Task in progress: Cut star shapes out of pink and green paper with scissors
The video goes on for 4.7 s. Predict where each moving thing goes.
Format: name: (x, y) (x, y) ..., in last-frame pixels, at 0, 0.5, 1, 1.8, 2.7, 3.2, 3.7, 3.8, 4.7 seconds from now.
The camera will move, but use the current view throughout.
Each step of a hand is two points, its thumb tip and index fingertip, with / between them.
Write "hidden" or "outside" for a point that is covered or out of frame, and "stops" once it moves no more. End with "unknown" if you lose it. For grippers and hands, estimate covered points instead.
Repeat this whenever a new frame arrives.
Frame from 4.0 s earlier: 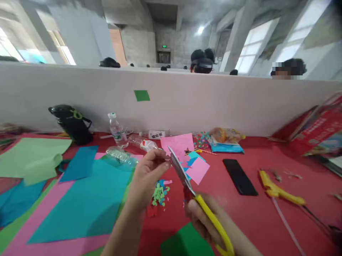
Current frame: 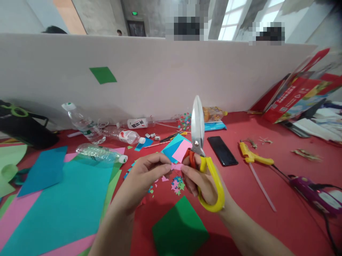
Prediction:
yellow-handled scissors: (202, 154) (182, 178) (180, 185) (182, 187) (179, 187) (180, 187) (181, 186) (182, 186) (178, 183)
small pink paper piece: (176, 167) (127, 144) (143, 148) (144, 152) (143, 153) (143, 154) (144, 149) (145, 148) (143, 141)
left hand: (172, 165)/(172, 172) (119, 147)/(120, 149) (133, 153)/(135, 153) (134, 155)/(136, 157) (133, 157)/(134, 158) (134, 157)/(134, 158) (134, 154)/(134, 156) (136, 154)/(135, 155) (140, 151)/(139, 155)
right hand: (179, 165)/(186, 174) (172, 198)/(180, 192) (173, 206)/(187, 202) (172, 203)/(190, 200) (168, 198)/(187, 199) (167, 198)/(187, 198) (171, 200)/(187, 201) (172, 200)/(188, 199) (165, 192)/(179, 199)

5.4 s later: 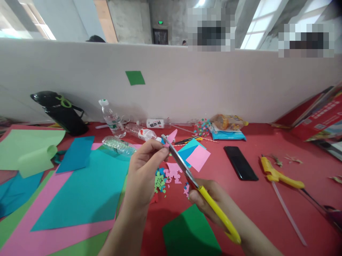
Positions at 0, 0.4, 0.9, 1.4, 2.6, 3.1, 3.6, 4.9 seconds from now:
yellow-handled scissors: (198, 187) (198, 187) (184, 170) (211, 158) (208, 156) hidden hidden (207, 203)
pink paper sheet with star cut-outs: (173, 172) (173, 172) (173, 172) (173, 172) (182, 172) (182, 188) (188, 209) (177, 199)
small pink paper piece: (170, 138) (170, 138) (154, 145) hidden hidden hidden hidden hidden
left hand: (166, 149)/(166, 151) (166, 149)/(166, 152) (155, 147)/(154, 153) (188, 182)/(188, 189) (176, 170)/(178, 162) (177, 176)/(174, 172) (187, 191)/(185, 177) (178, 189)/(172, 183)
right hand: (188, 191)/(198, 202) (187, 191)/(198, 202) (173, 170)/(179, 188) (201, 158)/(198, 160) (196, 161)/(193, 158) unknown

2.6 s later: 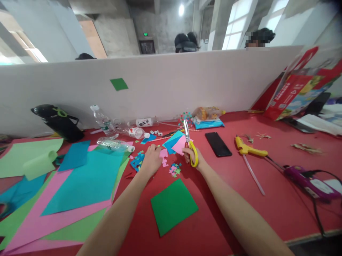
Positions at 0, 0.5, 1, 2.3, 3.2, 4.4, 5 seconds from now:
yellow-handled scissors: (190, 143) hidden hidden (183, 175) (181, 182) stops
pink paper sheet with star cut-outs: (164, 155) (161, 165) (163, 176) (152, 168) (147, 170) stops
left hand: (161, 156)/(163, 150) (159, 159)/(158, 157) (166, 167)/(165, 158) (157, 165)/(154, 163) (155, 165)/(156, 169) (156, 166)/(153, 170) (155, 168)/(153, 171)

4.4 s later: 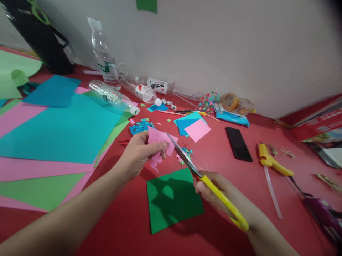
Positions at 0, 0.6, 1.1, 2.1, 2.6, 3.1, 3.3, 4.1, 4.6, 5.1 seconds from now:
yellow-handled scissors: (203, 178) (201, 178) (200, 178) (200, 176) (198, 174) (198, 175) (196, 175) (194, 176) (193, 176) (206, 163)
pink paper sheet with star cut-outs: (161, 144) (160, 144) (160, 144) (160, 145) (160, 145) (164, 148) (164, 148) (166, 149) (165, 149) (180, 180)
left hand: (170, 143)/(165, 148) (169, 145)/(164, 148) (168, 145)/(164, 149) (170, 144)/(164, 149) (168, 140)/(165, 146) (170, 139)/(168, 143) (170, 140)/(169, 144) (170, 139)/(169, 146) (171, 138)/(170, 145) (191, 175)/(183, 184)
right hand: (195, 186)/(200, 196) (193, 182)/(199, 195) (196, 181)/(205, 191) (195, 180)/(207, 191) (194, 178)/(199, 190) (193, 177)/(192, 192) (189, 177)/(189, 191) (189, 177)/(187, 194) (186, 177)/(188, 193) (187, 173)/(195, 185)

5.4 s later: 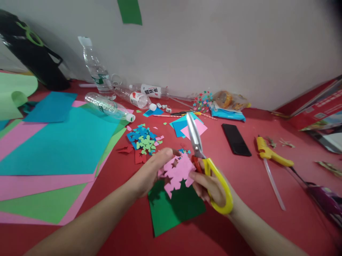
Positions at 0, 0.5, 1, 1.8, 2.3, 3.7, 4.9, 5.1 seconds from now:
yellow-handled scissors: (204, 160) (206, 159) (211, 160) (210, 160) (210, 161) (192, 179) stops
pink paper sheet with star cut-outs: (178, 173) (182, 166) (182, 163) (184, 162) (186, 162) (155, 131) stops
left hand: (176, 152)/(181, 158) (186, 173)/(177, 188) (191, 178)/(184, 185) (189, 173)/(184, 182) (187, 172)/(183, 180) (157, 142)/(159, 149) (159, 143)/(162, 151) (159, 143)/(162, 153)
right hand: (188, 171)/(197, 184) (188, 169)/(197, 190) (188, 168)/(200, 186) (189, 168)/(201, 179) (190, 170)/(202, 188) (185, 191)/(197, 196) (187, 184)/(196, 198) (187, 184)/(195, 199)

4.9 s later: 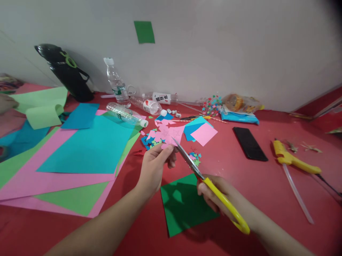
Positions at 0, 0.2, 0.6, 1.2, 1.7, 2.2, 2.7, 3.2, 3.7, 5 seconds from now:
pink paper sheet with star cut-outs: (168, 134) (168, 134) (169, 134) (168, 134) (166, 136) (163, 140) (163, 143) (162, 145) (162, 146) (167, 134)
left hand: (172, 145)/(175, 153) (172, 145)/(175, 154) (172, 145)/(174, 155) (171, 144)/(173, 153) (171, 146)/(167, 151) (172, 147)/(170, 151) (172, 146)/(171, 152) (176, 149)/(176, 159) (176, 149)/(176, 159) (175, 145)/(176, 152)
right hand: (200, 184)/(209, 200) (200, 185)/(208, 200) (199, 184)/(208, 198) (198, 183)/(206, 197) (203, 184)/(206, 198) (205, 184)/(203, 199) (197, 183)/(197, 200) (191, 181)/(190, 201) (192, 182)/(193, 200) (191, 182)/(197, 197)

